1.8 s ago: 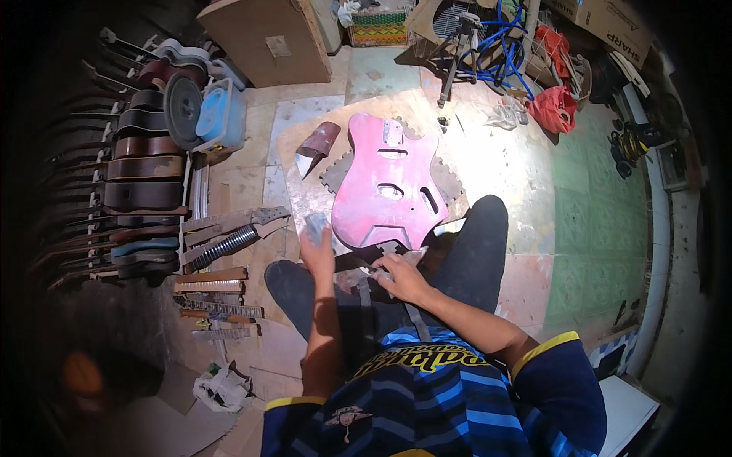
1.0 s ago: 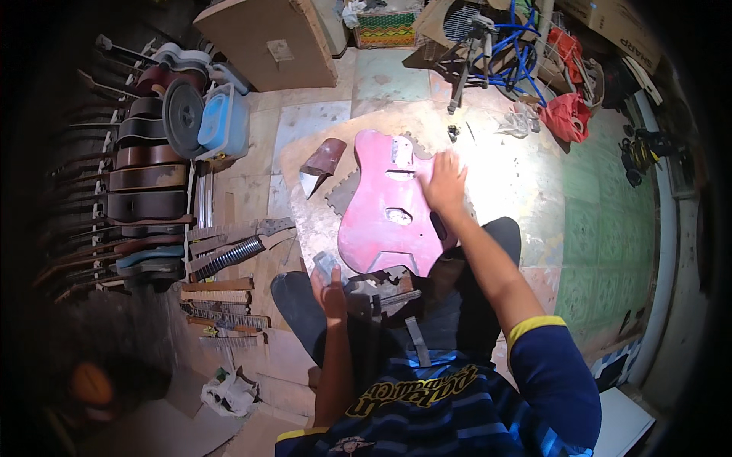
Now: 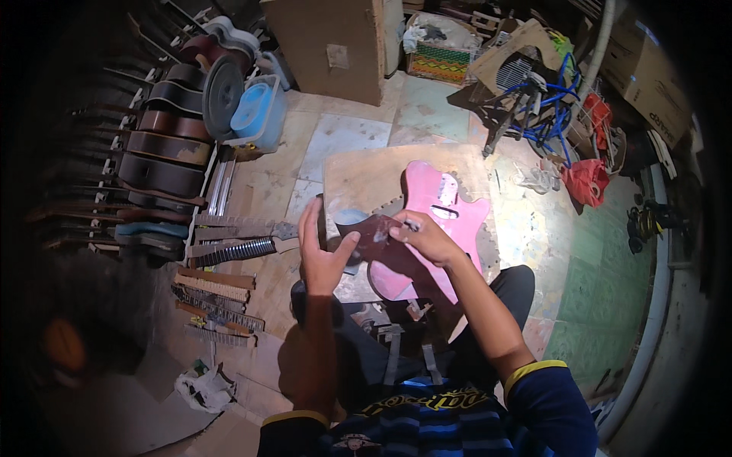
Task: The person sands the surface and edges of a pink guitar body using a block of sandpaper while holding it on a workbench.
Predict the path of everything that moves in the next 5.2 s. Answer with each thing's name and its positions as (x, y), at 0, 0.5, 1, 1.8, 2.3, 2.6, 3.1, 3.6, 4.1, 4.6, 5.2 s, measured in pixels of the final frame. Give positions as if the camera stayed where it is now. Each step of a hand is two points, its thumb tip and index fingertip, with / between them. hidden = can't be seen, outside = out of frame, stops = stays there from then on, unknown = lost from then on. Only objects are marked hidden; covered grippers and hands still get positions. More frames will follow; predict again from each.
gray sanding block: (351, 266) (351, 266) (351, 266) (351, 266) (351, 266) (356, 257) (409, 291) (447, 352) (456, 358) (472, 356) (483, 359)
dark red sandpaper sheet: (373, 235) (442, 335) (438, 322) (453, 269) (451, 275) (428, 280) (415, 295) (432, 313) (440, 318) (451, 313) (461, 323)
small sandpaper scrap: hidden hidden hidden (410, 285) (301, 278) (264, 274) stops
left hand: (352, 228)/(323, 205) (429, 311)/(427, 302) (431, 327)/(433, 323) (410, 309)/(409, 307) (277, 263)/(267, 261) (361, 253)/(336, 233) (402, 280)/(385, 249) (422, 296)/(416, 275) (431, 296)/(417, 281) (403, 297)/(403, 311) (415, 301)/(409, 275)
right hand: (388, 232)/(386, 231) (446, 300)/(439, 291) (439, 314)/(440, 315) (476, 242)/(470, 249) (467, 254)/(459, 257) (446, 265)/(445, 264) (428, 283)/(428, 277) (435, 295)/(440, 301) (445, 298)/(427, 287) (457, 291)/(437, 285) (464, 303)/(450, 293)

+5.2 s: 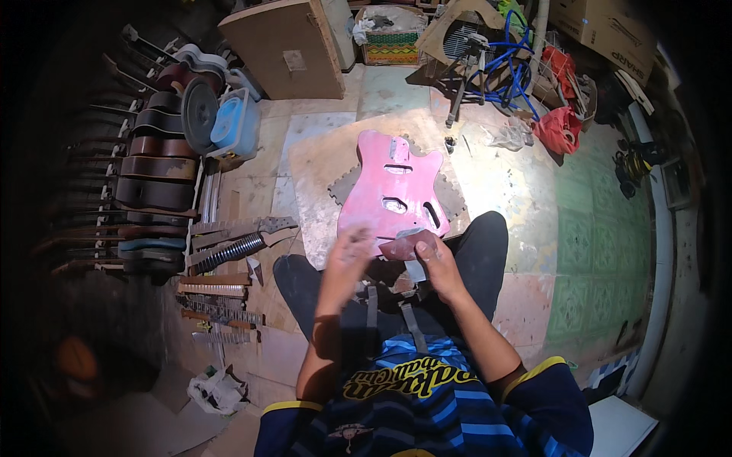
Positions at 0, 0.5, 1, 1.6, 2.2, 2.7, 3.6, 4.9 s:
pink guitar body: (393, 195) (393, 195) (393, 195) (391, 199) (389, 175) (403, 166) (389, 197) (384, 197)
gray sanding block: (414, 264) (410, 273) (399, 290) (449, 217) (438, 211) (469, 201) (453, 218) (418, 252)
dark red sandpaper sheet: (403, 247) (395, 257) (387, 286) (446, 209) (433, 203) (467, 191) (458, 205) (411, 236)
left hand: (371, 246)/(363, 225) (391, 258)/(388, 247) (373, 295)/(375, 265) (357, 229)/(344, 228) (345, 224)/(319, 208) (361, 212)/(371, 198) (387, 264)/(394, 253) (403, 246)/(392, 230)
right hand: (418, 241)/(408, 237) (412, 248)/(391, 249) (400, 277)/(379, 274) (447, 201)/(449, 202) (439, 195)/(432, 196) (480, 189)/(463, 184) (461, 201)/(461, 198) (424, 228)/(406, 228)

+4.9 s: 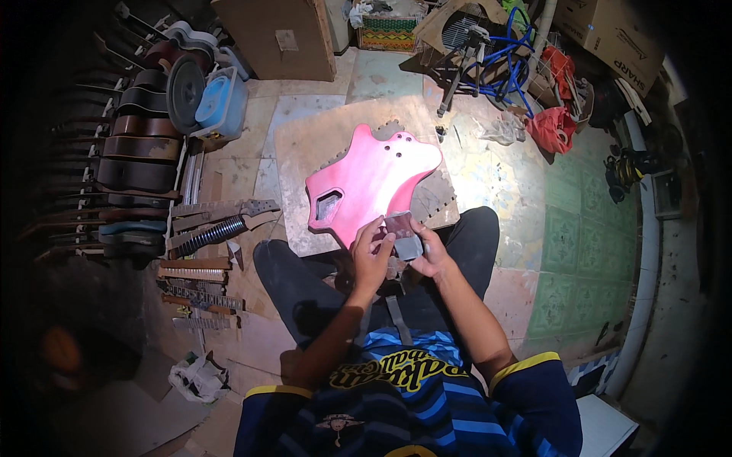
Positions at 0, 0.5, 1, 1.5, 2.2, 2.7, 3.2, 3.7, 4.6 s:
gray sanding block: (407, 243) (400, 260) (417, 232) (406, 205) (408, 187) (387, 239) (395, 197) (396, 198) (397, 245)
dark red sandpaper sheet: (399, 225) (395, 239) (406, 230) (403, 200) (407, 184) (386, 235) (393, 193) (395, 194) (395, 241)
left hand: (389, 235)/(379, 218) (386, 243)/(379, 233) (376, 229)/(357, 204) (367, 200)/(341, 181) (373, 205)/(351, 179) stops
right hand: (412, 218)/(394, 217) (408, 234)/(392, 227) (405, 226)/(412, 217) (407, 213)/(408, 190) (415, 198)/(413, 176) (399, 244)/(388, 226) (401, 215)/(394, 196) (401, 211)/(398, 191) (402, 258)/(394, 239)

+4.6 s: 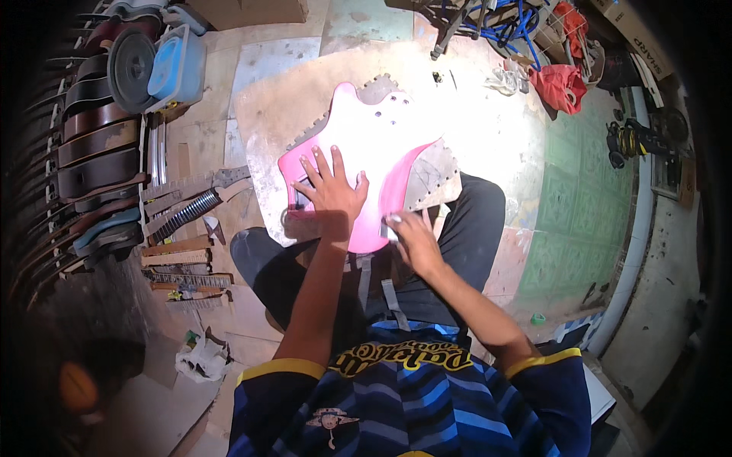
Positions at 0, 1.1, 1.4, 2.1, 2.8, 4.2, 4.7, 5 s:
gray sanding block: (391, 226) (391, 226) (389, 221) (385, 193) (400, 178) (401, 185) (397, 192) (410, 158)
dark red sandpaper sheet: (389, 222) (389, 221) (386, 217) (385, 188) (399, 173) (403, 181) (397, 187) (410, 153)
right hand: (397, 240)/(388, 221) (397, 239)/(390, 215) (394, 233)/(387, 209) (391, 204)/(386, 184) (404, 192)/(405, 167) (400, 197)/(408, 176) (397, 200)/(404, 178) (412, 168)/(416, 147)

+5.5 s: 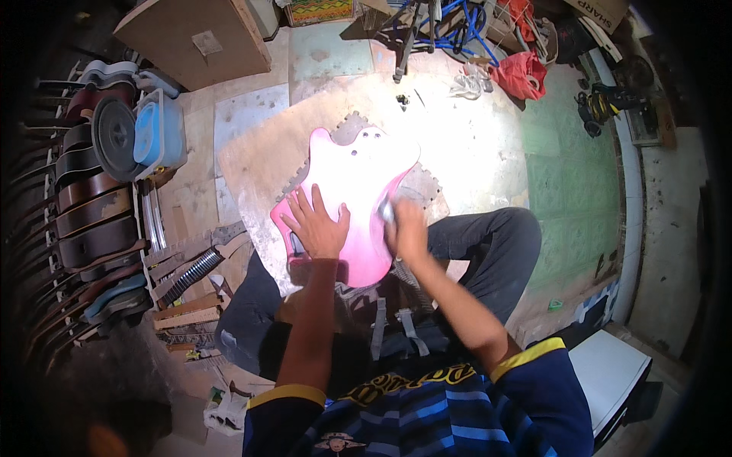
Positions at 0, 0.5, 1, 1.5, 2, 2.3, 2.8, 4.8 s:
gray sanding block: (387, 210) (378, 217) (395, 176) (387, 225) (401, 185) (396, 207) (394, 202) (396, 219)
dark red sandpaper sheet: (385, 206) (376, 212) (395, 172) (385, 220) (399, 181) (395, 201) (392, 197) (394, 213)
right hand: (390, 221)/(390, 198) (382, 225)/(379, 205) (397, 188)/(400, 167) (395, 233)/(388, 210) (409, 199)/(402, 173) (405, 218)/(393, 198) (405, 214)/(393, 194) (394, 226)/(401, 207)

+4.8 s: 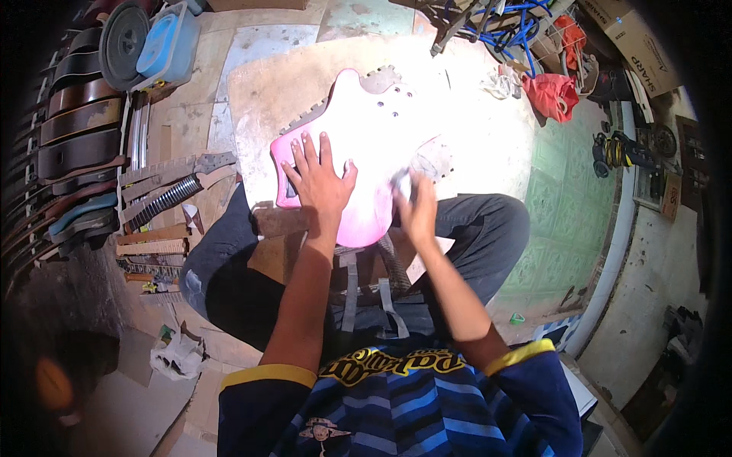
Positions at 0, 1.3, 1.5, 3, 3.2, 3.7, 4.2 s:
gray sanding block: (401, 186) (389, 224) (382, 183) (389, 201) (390, 188) (444, 180) (446, 176)
dark red sandpaper sheet: (401, 181) (387, 219) (381, 179) (388, 195) (389, 182) (452, 158) (457, 155)
right hand: (397, 193)/(410, 175) (394, 232)/(386, 207) (388, 197)/(385, 170) (394, 214)/(394, 188) (395, 202)/(394, 177) (454, 169)/(454, 151) (468, 160)/(455, 157)

